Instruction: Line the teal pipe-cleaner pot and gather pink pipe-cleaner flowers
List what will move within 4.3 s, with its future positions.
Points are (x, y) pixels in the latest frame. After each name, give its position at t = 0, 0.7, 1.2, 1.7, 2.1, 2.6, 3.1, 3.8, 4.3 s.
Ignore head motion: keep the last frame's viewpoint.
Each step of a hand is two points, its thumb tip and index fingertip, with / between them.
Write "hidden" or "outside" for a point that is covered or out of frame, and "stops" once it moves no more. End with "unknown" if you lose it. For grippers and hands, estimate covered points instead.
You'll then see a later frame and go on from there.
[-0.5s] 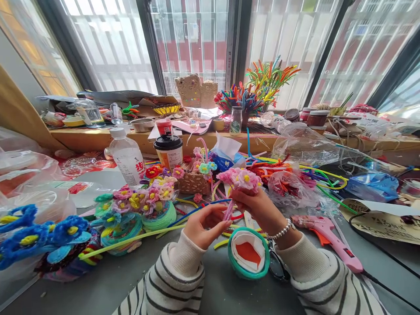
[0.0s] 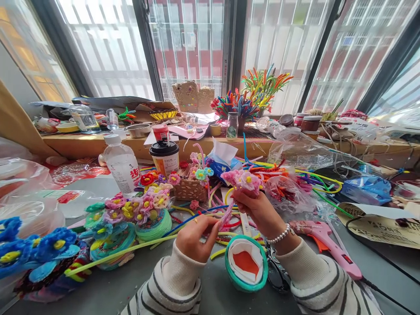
bunch of pink pipe-cleaner flowers: (240, 185) (240, 186) (236, 190) (233, 197) (226, 206) (222, 216) (215, 213) (207, 210) (211, 210)
left hand: (218, 225)/(220, 224) (216, 226)/(219, 222) (206, 220)/(208, 219) (217, 220)/(217, 213) (225, 232)/(228, 233) unknown
right hand: (234, 193)/(234, 196) (231, 194)/(233, 198) (229, 198)/(231, 203) (226, 209)/(230, 211) (222, 220)/(213, 197) (220, 223)/(208, 208) (231, 211)/(225, 203) (222, 227)/(221, 216) (217, 235)/(213, 207)

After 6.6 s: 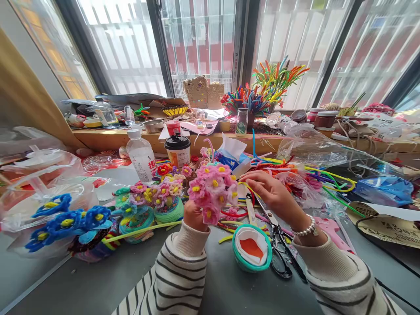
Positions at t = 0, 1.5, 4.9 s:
bunch of pink pipe-cleaner flowers: (213, 191) (229, 188) (216, 194)
left hand: (215, 199)/(216, 200) (232, 198)/(231, 192) (202, 190)/(217, 182)
right hand: (250, 184)/(242, 183) (232, 204)/(230, 208) (235, 197)/(236, 200)

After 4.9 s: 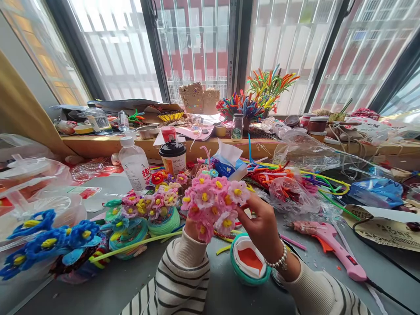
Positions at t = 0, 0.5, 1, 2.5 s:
bunch of pink pipe-cleaner flowers: (214, 203) (211, 197) (218, 198) (218, 193)
right hand: (234, 206)/(234, 210) (232, 209)/(233, 209) (237, 205)/(236, 202) (221, 206)/(223, 191)

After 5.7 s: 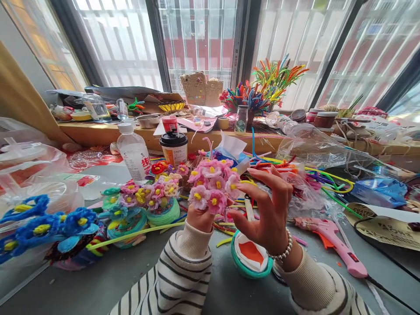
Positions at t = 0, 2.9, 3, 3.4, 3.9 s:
bunch of pink pipe-cleaner flowers: (213, 186) (239, 210) (235, 204) (233, 195) (234, 193)
right hand: (228, 210)/(238, 189) (232, 219)/(218, 202) (227, 218)/(217, 194) (229, 210)/(219, 188) (226, 205)/(219, 189)

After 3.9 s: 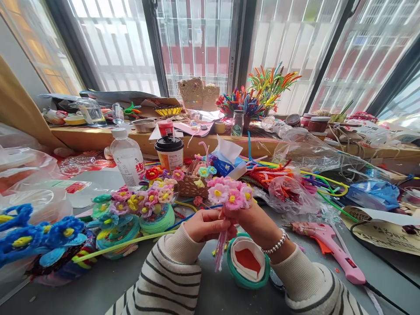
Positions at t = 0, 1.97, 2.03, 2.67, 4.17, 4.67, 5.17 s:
bunch of pink pipe-cleaner flowers: (230, 199) (214, 202) (213, 200) (216, 199) (233, 197) (243, 184) (230, 191)
left hand: (230, 225)/(233, 226) (212, 215)/(214, 210) (209, 210)/(211, 204) (211, 206)/(213, 206) (234, 220)/(234, 226) (239, 225)/(235, 219) (233, 215)/(232, 208)
right hand: (222, 211)/(215, 195) (233, 205)/(226, 195) (240, 195)/(231, 193) (211, 239)/(216, 181) (228, 209)/(222, 198) (239, 193)/(234, 191) (228, 202)/(222, 201)

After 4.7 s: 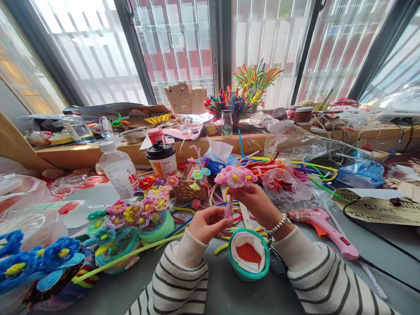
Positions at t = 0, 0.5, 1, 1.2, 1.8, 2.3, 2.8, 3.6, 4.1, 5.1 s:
bunch of pink pipe-cleaner flowers: (235, 181) (223, 189) (222, 193) (221, 194) (221, 193) (220, 196) (221, 200) (224, 198) (225, 193) (235, 199)
left hand: (234, 221)/(232, 216) (228, 212)/(227, 206) (223, 212)/(225, 212) (222, 211)/(223, 207) (222, 212)/(225, 213) (219, 214)/(219, 217) (219, 214)/(220, 211) (224, 214)/(224, 209) (229, 217)/(227, 228) (226, 227)/(231, 236)
right hand: (231, 191)/(227, 189) (221, 201)/(216, 200) (220, 206)/(214, 200) (218, 208)/(212, 203) (219, 206)/(213, 201) (217, 206)/(213, 192) (218, 206)/(211, 200) (219, 205)/(213, 197) (218, 197)/(210, 180) unknown

